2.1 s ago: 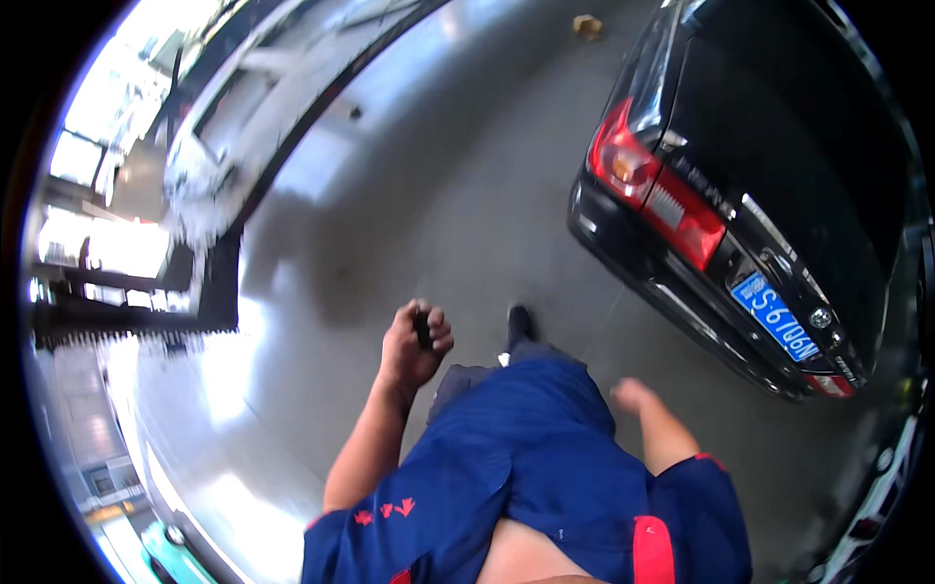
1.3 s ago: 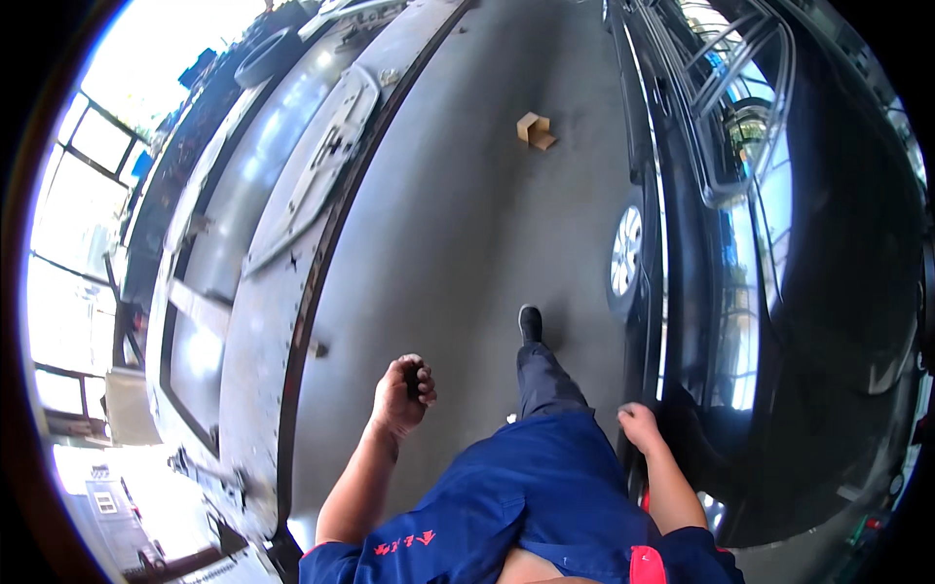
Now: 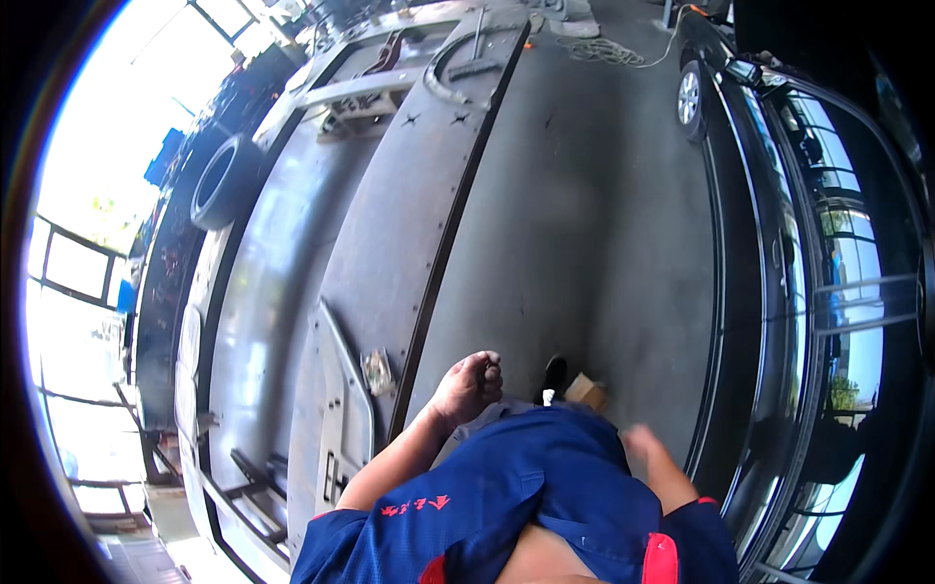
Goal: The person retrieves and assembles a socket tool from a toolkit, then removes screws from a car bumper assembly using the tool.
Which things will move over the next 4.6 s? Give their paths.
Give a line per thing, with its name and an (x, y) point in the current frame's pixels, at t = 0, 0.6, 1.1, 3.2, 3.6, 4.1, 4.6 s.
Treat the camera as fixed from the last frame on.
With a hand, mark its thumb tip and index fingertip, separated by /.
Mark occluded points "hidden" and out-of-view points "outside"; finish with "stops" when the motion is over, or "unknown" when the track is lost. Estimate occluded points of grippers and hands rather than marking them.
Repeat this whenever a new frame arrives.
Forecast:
handful of dark screws: (481, 375) hidden hidden outside outside outside outside
left hand: (487, 347)/(498, 356) (564, 100)/(574, 105) (569, 16)/(578, 18) outside outside outside outside
right hand: (630, 437)/(630, 441) (667, 268)/(667, 274) (655, 129)/(654, 134) outside outside outside outside

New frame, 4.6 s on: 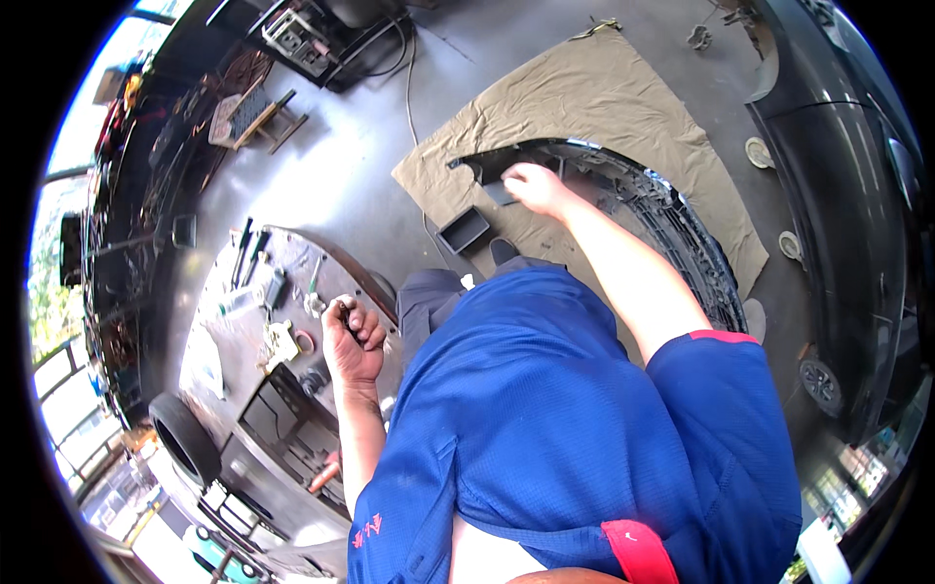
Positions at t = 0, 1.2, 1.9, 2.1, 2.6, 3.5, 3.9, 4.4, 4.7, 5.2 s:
handful of dark screws: (346, 317) hidden outside outside hidden hidden hidden hidden hidden hidden
left hand: (338, 299)/(350, 305) outside outside outside unknown
right hand: (509, 187)/(508, 184) (466, 118)/(463, 124) outside/(551, 0) outside outside unknown

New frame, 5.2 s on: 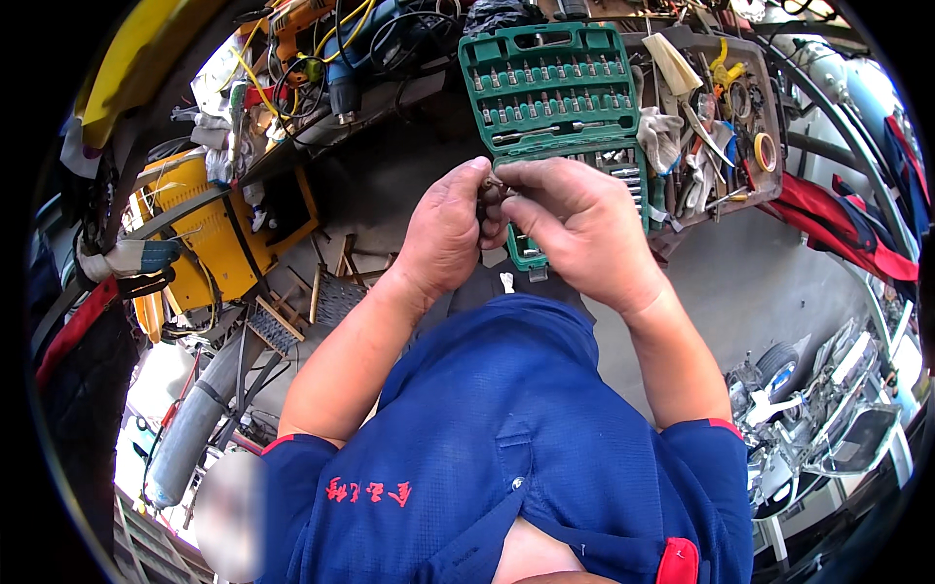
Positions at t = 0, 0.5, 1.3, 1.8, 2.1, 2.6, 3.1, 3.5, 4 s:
small bit socket: (504, 185) (498, 198) (500, 218) (499, 226) (480, 222) (454, 218) (466, 187) (461, 170) (479, 193)
chrome extension bar: (526, 134) (526, 134) (526, 134) (526, 134) (526, 134) (526, 134) (521, 135) (521, 125) (512, 207)
left hand: (479, 161)/(490, 194) (480, 170)/(495, 201) (493, 189)/(484, 225) (497, 200)/(492, 230) (504, 228)/(500, 252) (451, 199)/(447, 228) (457, 171)/(456, 198) (452, 159)/(452, 184) (470, 171)/(466, 198)
right hand: (521, 198)/(508, 170) (521, 214)/(510, 192) (512, 216)/(501, 222) (511, 235)/(509, 231) (514, 254)/(527, 246) (586, 257)/(590, 250) (538, 132)/(561, 139) (547, 114)/(550, 126) (529, 198)/(504, 200)

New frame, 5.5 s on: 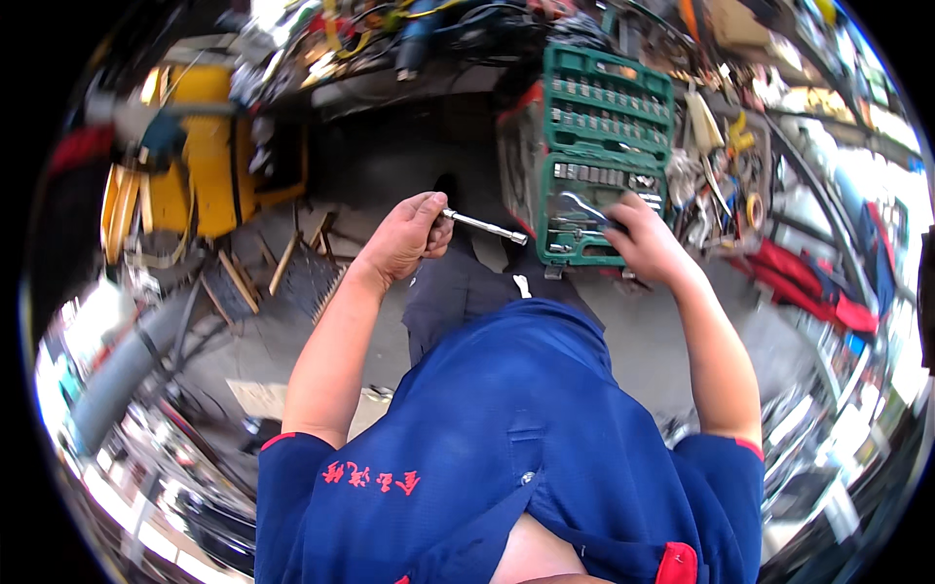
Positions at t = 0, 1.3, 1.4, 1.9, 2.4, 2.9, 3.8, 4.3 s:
small bit socket: (446, 213) (316, 512) (304, 510) (262, 505) (217, 491) (200, 486) (232, 513) (259, 533)
chrome extension bar: (486, 226) (303, 532) (291, 530) (249, 518) (208, 492) (191, 487) (227, 516) (256, 537)
ratchet wrench with dark handle: (593, 213) (295, 524) (284, 523) (237, 510) (197, 486) (182, 482) (223, 517) (250, 540)
left hand: (445, 196)/(442, 220) (312, 513)/(320, 514) (303, 513)/(311, 513) (263, 508)/(265, 506) (219, 488)/(220, 486) (203, 484)/(201, 482) (236, 508)/(233, 506) (263, 526)/(260, 525)
right hand: (612, 238)/(607, 224) (290, 529)/(296, 523) (281, 527)/(287, 522) (236, 515)/(243, 511) (204, 490)/(201, 485) (187, 485)/(185, 481) (226, 518)/(226, 517) (254, 539)/(256, 539)

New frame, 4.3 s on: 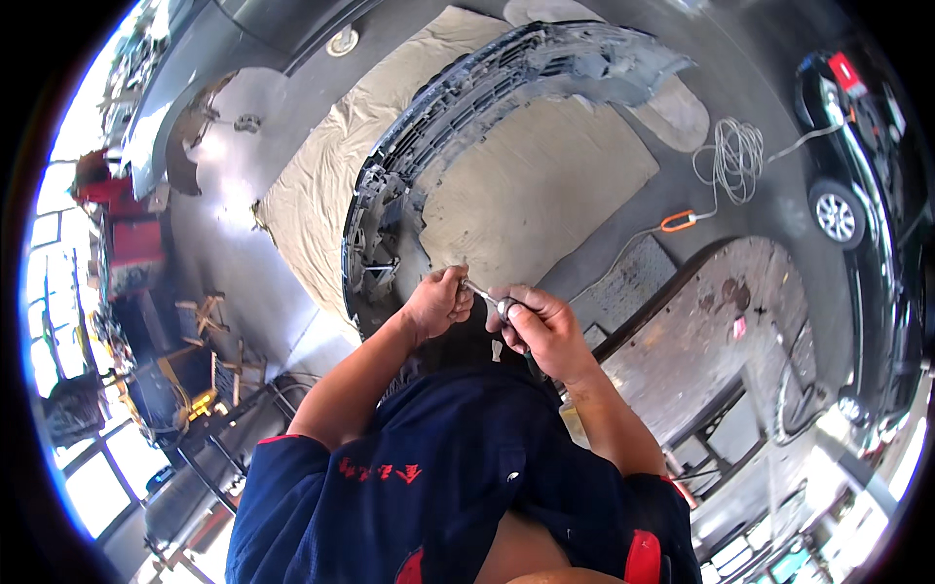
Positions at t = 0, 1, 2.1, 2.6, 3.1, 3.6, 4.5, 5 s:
small bit socket: (465, 282) (458, 185) (437, 250) (420, 219) hidden hidden (394, 172) (393, 175)
chrome extension bar: (484, 295) (469, 180) (449, 239) (435, 212) (415, 211) (413, 215) (408, 180) (406, 184)
ratchet wrench with dark handle: (519, 331) (460, 151) (477, 229) (467, 217) stops
left hand: (465, 268)/(462, 284) (465, 190)/(474, 199) (427, 250)/(437, 252) (413, 216)/(420, 220) (403, 211)/(415, 210) (399, 216)/(410, 217) (412, 218)/(415, 213) (415, 218)/(418, 213)
right hand: (514, 311)/(492, 297) (468, 148)/(459, 159) (484, 229)/(482, 228) (432, 211)/(441, 224) (419, 212)/(418, 209) (415, 215)/(404, 215) (395, 177)/(390, 171) (395, 176)/(394, 180)

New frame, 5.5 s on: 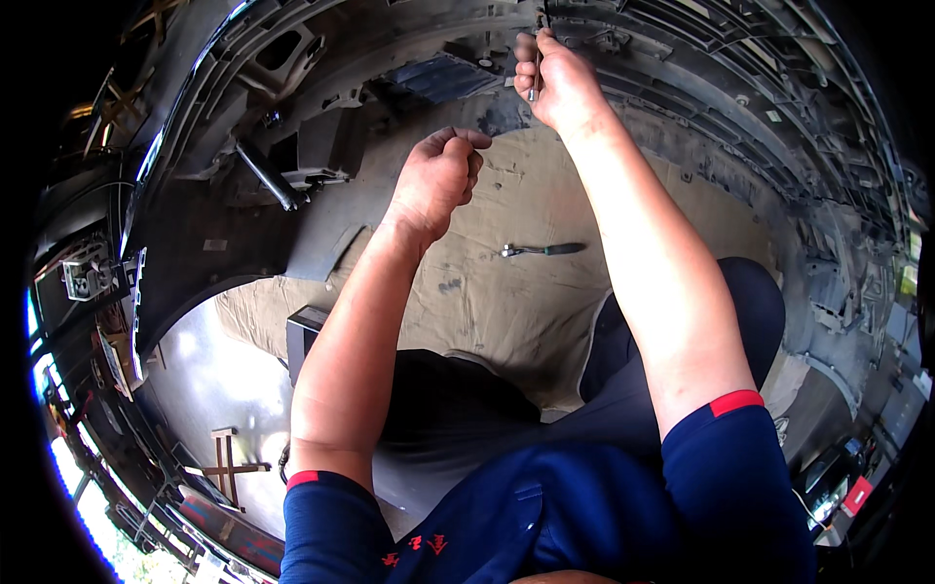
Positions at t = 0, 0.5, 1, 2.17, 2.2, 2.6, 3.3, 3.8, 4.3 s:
chrome extension bar: (536, 67) (532, 66) (527, 77) (498, 80) (498, 82) (506, 84) (533, 57) (542, 72) (544, 50)
ratchet wrench with dark handle: (542, 250) (542, 250) (542, 250) (542, 250) (542, 250) (542, 250) (542, 250) (532, 243) (537, 135)
left hand: (467, 147)/(488, 144) (469, 148)/(489, 148) (478, 145)/(495, 145) (423, 189)/(447, 184) (428, 191)/(453, 186) (463, 134)/(481, 141) (533, 70)/(532, 85) (545, 52)/(553, 65) (546, 48)/(555, 64)
right hand: (539, 30)/(521, 40) (535, 28)/(524, 38) (533, 32)/(525, 41) (525, 31)/(505, 40) (527, 32)/(506, 39) (532, 28)/(509, 38) (551, 42)/(523, 43) (536, 260)/(537, 251) (529, 158)/(528, 143)

